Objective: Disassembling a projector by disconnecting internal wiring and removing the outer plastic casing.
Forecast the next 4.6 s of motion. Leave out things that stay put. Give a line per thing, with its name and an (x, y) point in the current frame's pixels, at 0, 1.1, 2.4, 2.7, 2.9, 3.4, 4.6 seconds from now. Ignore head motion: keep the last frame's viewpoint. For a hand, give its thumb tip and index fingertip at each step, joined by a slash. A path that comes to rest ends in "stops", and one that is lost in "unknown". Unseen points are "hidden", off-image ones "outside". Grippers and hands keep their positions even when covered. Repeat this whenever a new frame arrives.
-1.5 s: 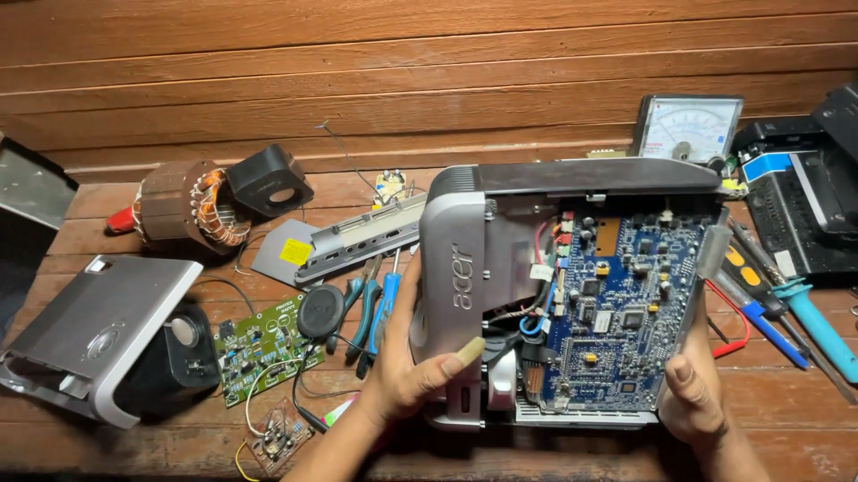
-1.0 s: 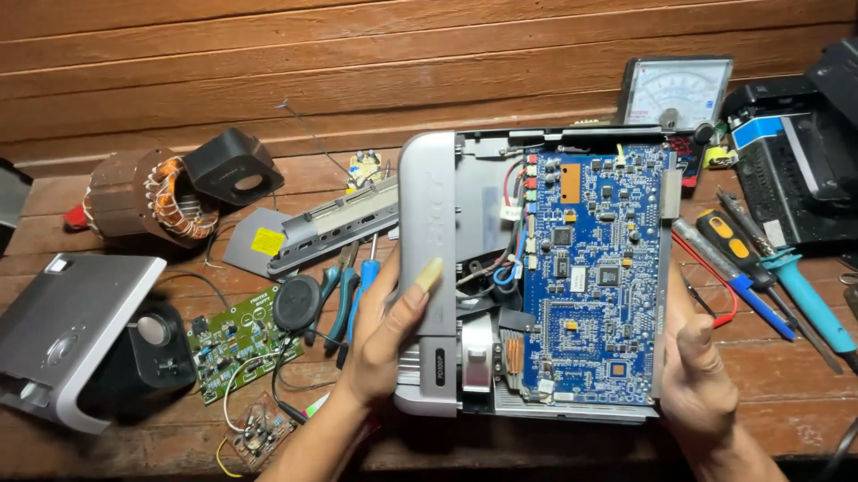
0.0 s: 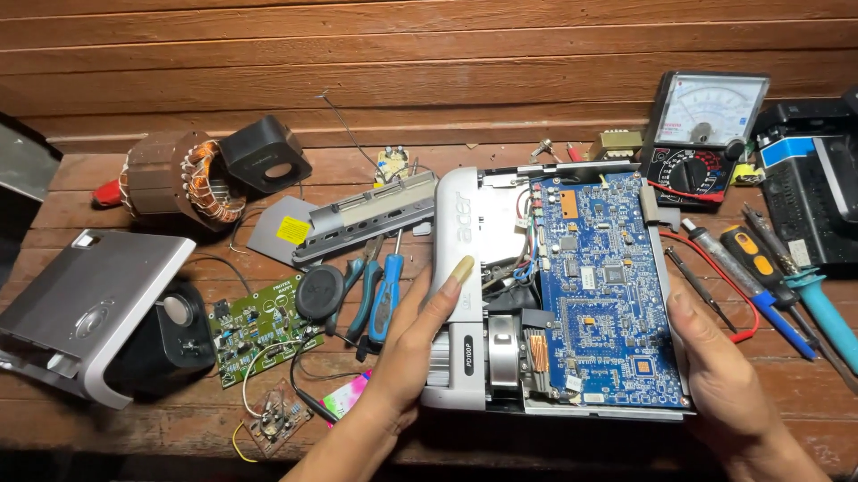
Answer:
opened Acer projector with blue circuit board: (556, 288) (563, 306) (369, 367) (431, 355) (532, 338) (585, 300) (579, 298)
left hand: (453, 278)/(451, 257) (456, 340)/(426, 260) unknown
right hand: (676, 291)/(624, 250) (804, 339)/(740, 272) outside/(503, 323) (607, 432)/(569, 280) (670, 386)/(628, 275) (697, 346)/(665, 258) (799, 299)/(806, 288)

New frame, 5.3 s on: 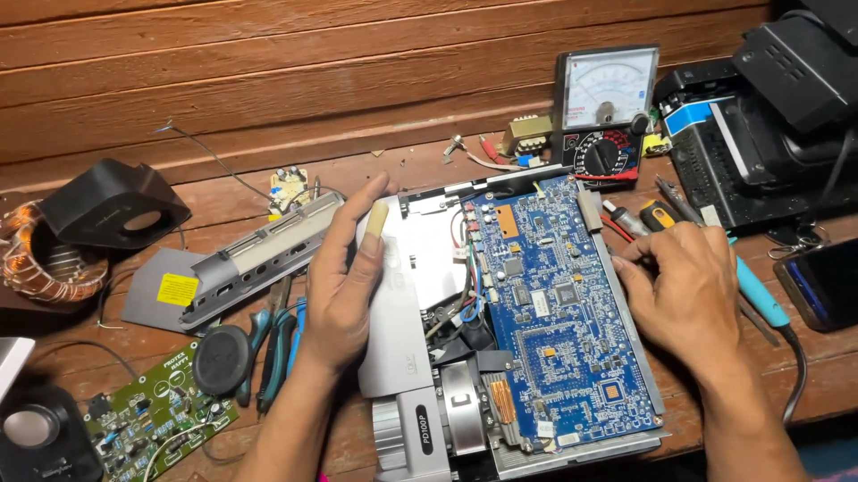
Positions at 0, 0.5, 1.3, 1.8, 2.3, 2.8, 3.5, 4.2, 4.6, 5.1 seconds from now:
opened Acer projector with blue circuit board: (503, 328) (505, 330) (503, 326) (502, 321) (458, 339) (441, 339) (415, 326) stops
slim metal precision screwdriver: (718, 228) (767, 164) (686, 270) (651, 331) (667, 324) (663, 339) (663, 258) (637, 265) (630, 273) (616, 278)
left hand: (374, 238)/(382, 182) (378, 237)/(379, 183) (372, 230)/(384, 183) (360, 231)/(376, 183) (279, 213)/(355, 199) (290, 222)/(285, 178) (293, 225)/(280, 181) (284, 222)/(285, 175) (286, 220)/(284, 175) (281, 220)/(301, 188)
right hand: (619, 262)/(633, 258) (722, 174)/(735, 157) (617, 263)/(597, 235) (647, 328)/(582, 232) (612, 356)/(541, 242) (586, 358)/(527, 250) (600, 276)/(606, 262) (592, 278)/(597, 266) (589, 274)/(584, 266) (570, 286)/(571, 272)

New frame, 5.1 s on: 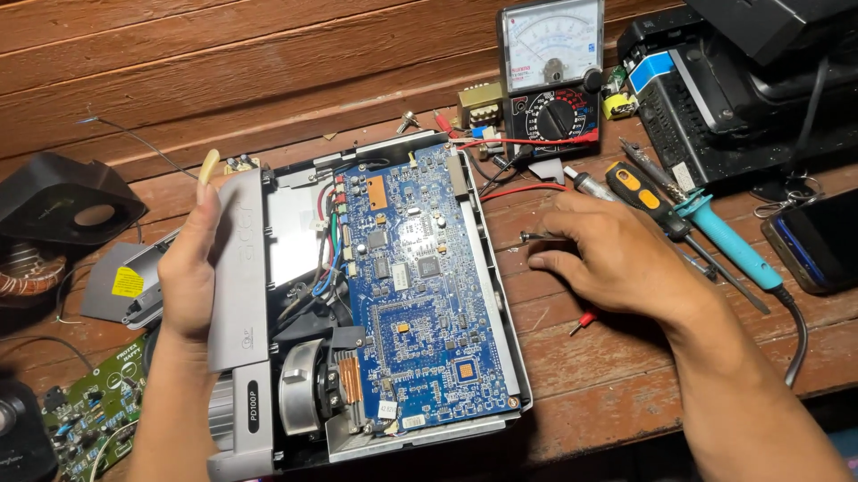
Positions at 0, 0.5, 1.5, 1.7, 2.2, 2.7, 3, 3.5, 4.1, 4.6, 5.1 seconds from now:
opened Acer projector with blue circuit board: (362, 305) (360, 300) (351, 302) (351, 301) (334, 302) (362, 310) (364, 303) (364, 305) (366, 304) (357, 304) (261, 320)
slim metal precision screwdriver: (544, 238) (566, 221) (534, 204) (531, 201) (532, 196) (596, 189) (566, 208) (547, 217) (552, 238) (509, 285) (416, 349)
left hand: (208, 192)/(240, 164) (206, 189)/(259, 173) (209, 183)/(240, 208) (211, 184)/(251, 193) (197, 186)/(239, 197) (195, 189)/(250, 177) (190, 190)/(245, 179) (194, 189)/(246, 177) (192, 189)/(248, 181) (168, 193)/(246, 181) (25, 220)/(149, 188)
right hand: (534, 258)/(537, 243) (551, 248)/(555, 228) (522, 216)/(531, 214) (522, 217)/(533, 219) (527, 217)/(531, 208) (575, 202)/(581, 202) (555, 218)/(566, 220) (539, 225)/(553, 221) (527, 251)/(498, 221) (490, 322)/(450, 226) (375, 406)/(422, 245)

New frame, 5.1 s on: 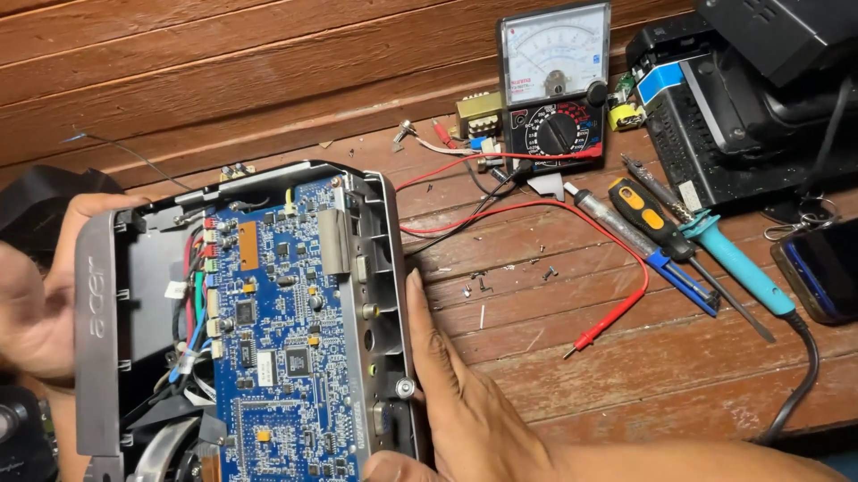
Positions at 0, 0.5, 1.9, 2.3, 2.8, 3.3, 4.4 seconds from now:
opened Acer projector with blue circuit board: (248, 355) (234, 359) (351, 321) (360, 321) (376, 312) (369, 322) (258, 353)
slim metal precision screwdriver: (406, 390) (397, 412) (493, 312) (498, 301) (545, 280) (584, 230) hidden
left hand: (4, 257)/(139, 210) outside/(131, 207) (162, 205)/(241, 199) (173, 203)/(244, 193) (195, 193)/(254, 179) (181, 203)/(236, 179) (154, 250)/(161, 215)
right hand: (361, 453)/(418, 274) (364, 469)/(400, 296) (479, 395)/(461, 248) (481, 377)/(470, 238) (565, 271)/(518, 272) (549, 252)/(570, 242) (575, 220)/(585, 223)

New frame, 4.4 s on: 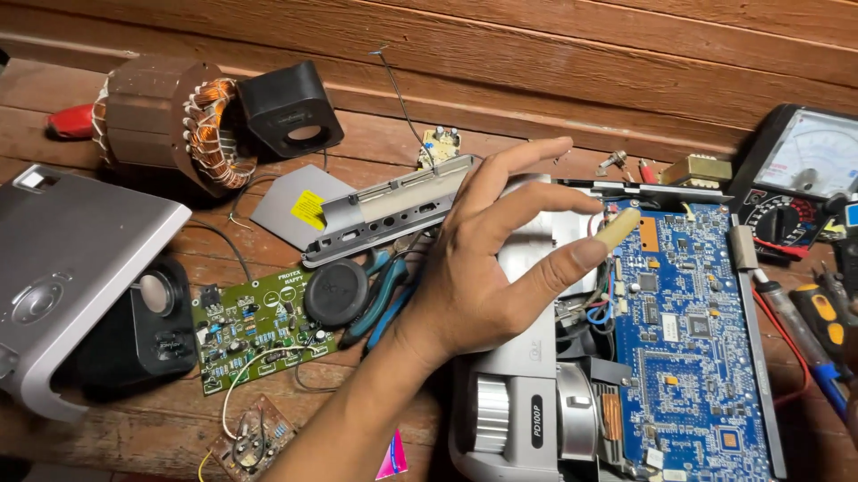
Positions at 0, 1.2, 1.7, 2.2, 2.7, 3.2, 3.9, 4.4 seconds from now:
slim metal precision screwdriver: hidden (642, 274) (635, 323) (643, 344) (651, 356) (838, 359) outside outside
left hand: (598, 249)/(598, 214) (567, 247)/(566, 268) (570, 245)/(569, 269) (579, 257)/(574, 276) (584, 266)/(576, 287) (530, 202)/(518, 152) (495, 193)/(522, 177) (472, 182)/(517, 190)
right hand: (827, 317)/(817, 319) (588, 251)/(598, 245) (597, 251)/(599, 246) (594, 273)/(607, 259) (603, 284)/(609, 265) (776, 302)/(790, 286) (843, 472)/(841, 479) (802, 445)/(802, 440)

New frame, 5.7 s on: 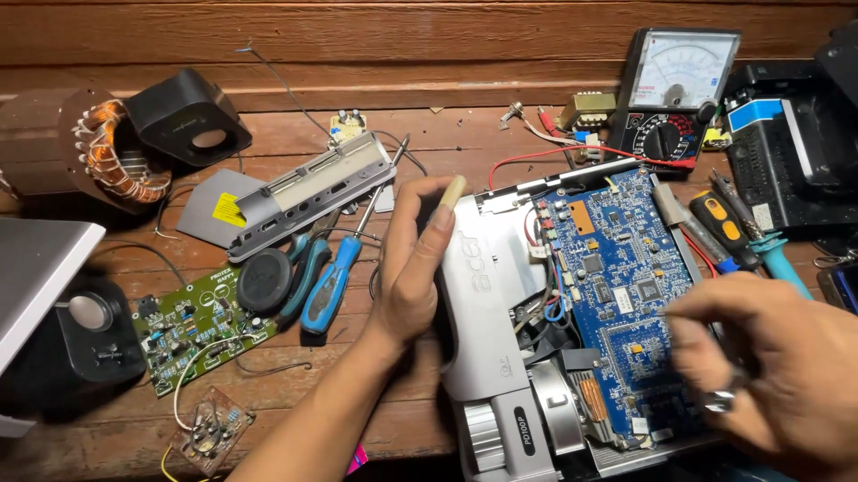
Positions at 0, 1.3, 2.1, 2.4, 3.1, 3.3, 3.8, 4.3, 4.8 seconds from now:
opened Acer projector with blue circuit board: (579, 328) (559, 329) (570, 324) (581, 323) (580, 316) stops
slim metal precision screwdriver: (724, 398) (559, 369) (622, 333) (736, 296) (604, 320) (600, 318) (592, 319) (616, 315) (624, 316)
left hand: (441, 212)/(459, 186) (443, 208)/(464, 202) (447, 208)/(468, 208) (456, 212)/(473, 200) stops
right hand: (678, 336)/(674, 307) (560, 332)/(565, 333) (588, 321)/(577, 290) (730, 307)/(652, 298) (575, 339)/(579, 313) (576, 334)/(574, 311) (574, 335)/(567, 311) (589, 331)/(583, 308) (599, 330)/(596, 309)

